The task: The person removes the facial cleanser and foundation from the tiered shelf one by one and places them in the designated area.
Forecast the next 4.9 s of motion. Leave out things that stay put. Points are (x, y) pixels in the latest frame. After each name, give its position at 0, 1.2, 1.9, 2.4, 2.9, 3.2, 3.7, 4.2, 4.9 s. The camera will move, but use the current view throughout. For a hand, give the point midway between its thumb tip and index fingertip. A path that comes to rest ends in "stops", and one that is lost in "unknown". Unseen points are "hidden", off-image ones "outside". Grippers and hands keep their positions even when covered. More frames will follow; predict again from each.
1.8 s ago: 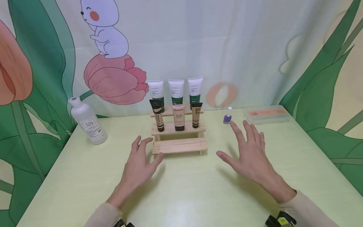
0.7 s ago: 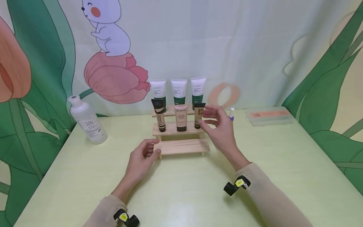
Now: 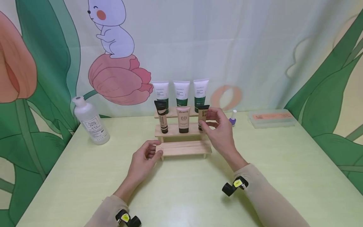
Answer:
gold foundation tube with black cap: (202, 117) (264, 103) (303, 107) (301, 124) (290, 138) (288, 141) (288, 142) (291, 143) (291, 145)
right hand: (201, 115) (258, 102) (295, 106) (292, 121) (281, 135) (279, 137) (279, 137) (282, 137) (280, 117)

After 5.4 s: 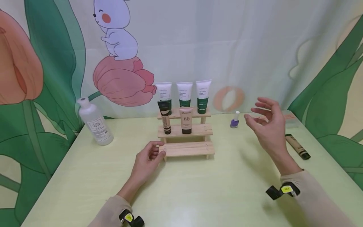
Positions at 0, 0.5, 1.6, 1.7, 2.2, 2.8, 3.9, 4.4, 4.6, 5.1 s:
pink BB cream tube: (186, 120) (186, 120) (187, 120) (187, 120) (189, 120) (213, 112) (272, 103) (276, 116) (275, 123) (270, 138)
right hand: (246, 107) (216, 108) (188, 118) (187, 118) (189, 117) (211, 111) (267, 101) (270, 113) (268, 120) (264, 133)

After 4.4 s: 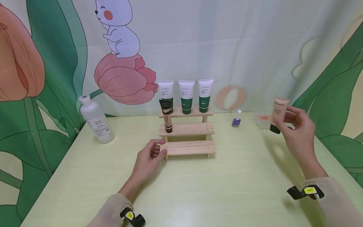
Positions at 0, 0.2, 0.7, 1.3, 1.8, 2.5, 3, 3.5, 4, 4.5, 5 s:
pink BB cream tube: (278, 115) (277, 122) (273, 137) (269, 145) (269, 145) (271, 148) stops
right hand: (272, 113) (271, 119) (265, 132) (262, 138) (264, 138) (273, 133) (257, 120) (216, 111) (182, 113) (169, 115) (168, 114)

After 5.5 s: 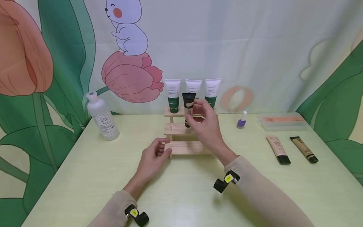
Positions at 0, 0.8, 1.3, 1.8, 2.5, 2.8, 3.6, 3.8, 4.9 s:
slim black and beige foundation tube: (188, 110) (231, 107) (255, 109) (259, 130) (254, 144) (252, 146) (251, 150) (254, 151) (253, 144)
right hand: (187, 110) (226, 106) (248, 109) (254, 126) (248, 137) (246, 139) (244, 140) (247, 138) (229, 104)

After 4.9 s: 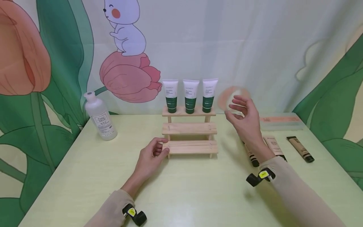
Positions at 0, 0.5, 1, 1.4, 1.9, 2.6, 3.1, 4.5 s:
white and green facial cleanser tube: (209, 95) (209, 95) (209, 95) (210, 95) (225, 92) (269, 92) (308, 101) (340, 159)
right hand: (226, 104) (210, 97) (208, 96) (208, 96) (223, 94) (262, 93) (299, 102) (327, 152)

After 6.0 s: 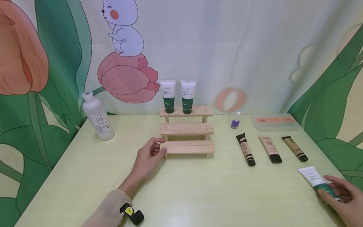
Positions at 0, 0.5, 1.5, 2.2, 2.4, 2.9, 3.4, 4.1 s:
white and green facial cleanser tube: (188, 97) (188, 97) (188, 97) (188, 97) (188, 97) (188, 97) (188, 97) (202, 96)
right hand: (310, 176) (319, 165) (252, 112) (207, 99) (200, 98) (189, 97) (187, 97) (201, 96)

